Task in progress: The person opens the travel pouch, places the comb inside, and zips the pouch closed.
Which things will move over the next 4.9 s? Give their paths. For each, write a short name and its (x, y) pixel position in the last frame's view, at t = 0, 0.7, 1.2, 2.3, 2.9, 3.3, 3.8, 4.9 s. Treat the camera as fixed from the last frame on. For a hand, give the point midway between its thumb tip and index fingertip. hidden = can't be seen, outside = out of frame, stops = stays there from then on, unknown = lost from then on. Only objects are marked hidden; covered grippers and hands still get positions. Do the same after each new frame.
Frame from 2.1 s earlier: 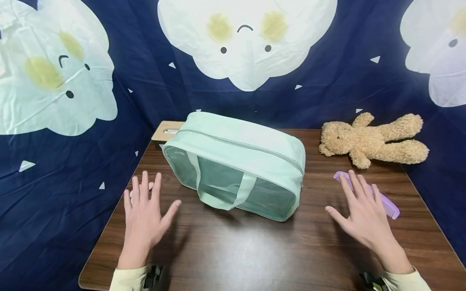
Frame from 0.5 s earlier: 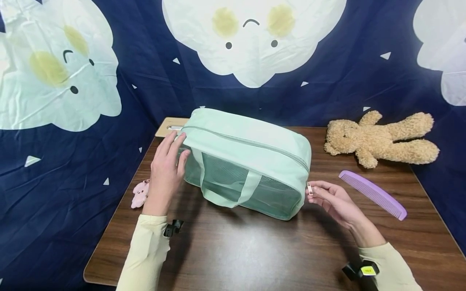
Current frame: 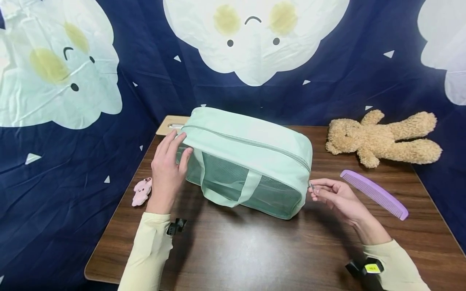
right hand: (307, 189) (311, 186) (315, 182) (320, 172) (310, 162) (304, 160) (293, 153) (268, 141)

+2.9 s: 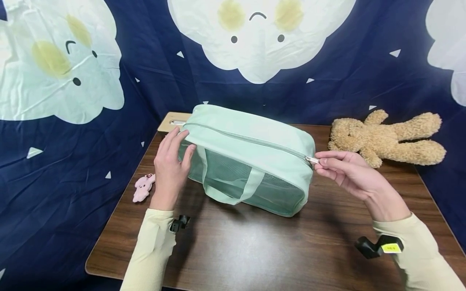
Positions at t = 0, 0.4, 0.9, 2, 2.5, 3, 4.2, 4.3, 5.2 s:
right hand: (313, 161) (308, 159) (297, 152) (272, 139) (261, 136) (253, 136) (222, 130) (219, 129) (210, 121)

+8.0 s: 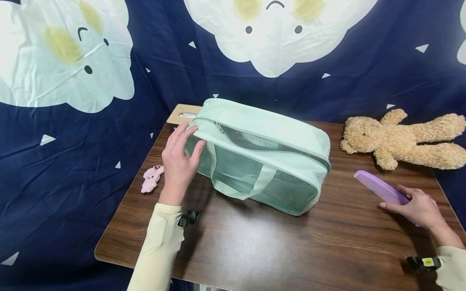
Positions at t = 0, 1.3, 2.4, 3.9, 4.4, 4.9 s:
purple comb: (389, 193) (387, 196) (382, 172) (302, 138) (271, 136) (258, 137)
right hand: (387, 196) (390, 201) (386, 178) (310, 143) (283, 140) (273, 138)

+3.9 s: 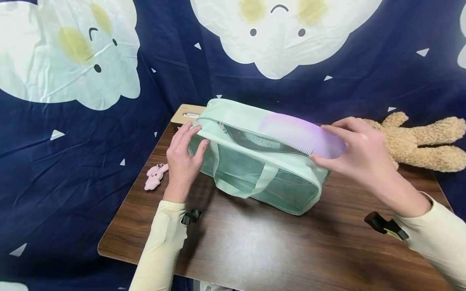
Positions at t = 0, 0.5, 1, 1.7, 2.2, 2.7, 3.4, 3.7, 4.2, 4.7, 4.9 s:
purple comb: (304, 136) (275, 134) (264, 135) (262, 147) hidden hidden hidden hidden hidden hidden hidden
right hand: (312, 143) (285, 139) (275, 137) (270, 133) (244, 134) (231, 132) (217, 136) (225, 132) (238, 134) (256, 136) (267, 139)

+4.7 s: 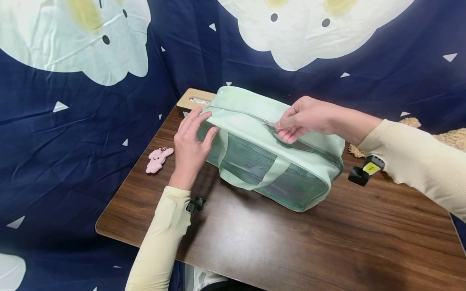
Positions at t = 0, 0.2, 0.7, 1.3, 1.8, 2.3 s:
right hand: (270, 130) (282, 133) (308, 143) (343, 166) (353, 181) (343, 194)

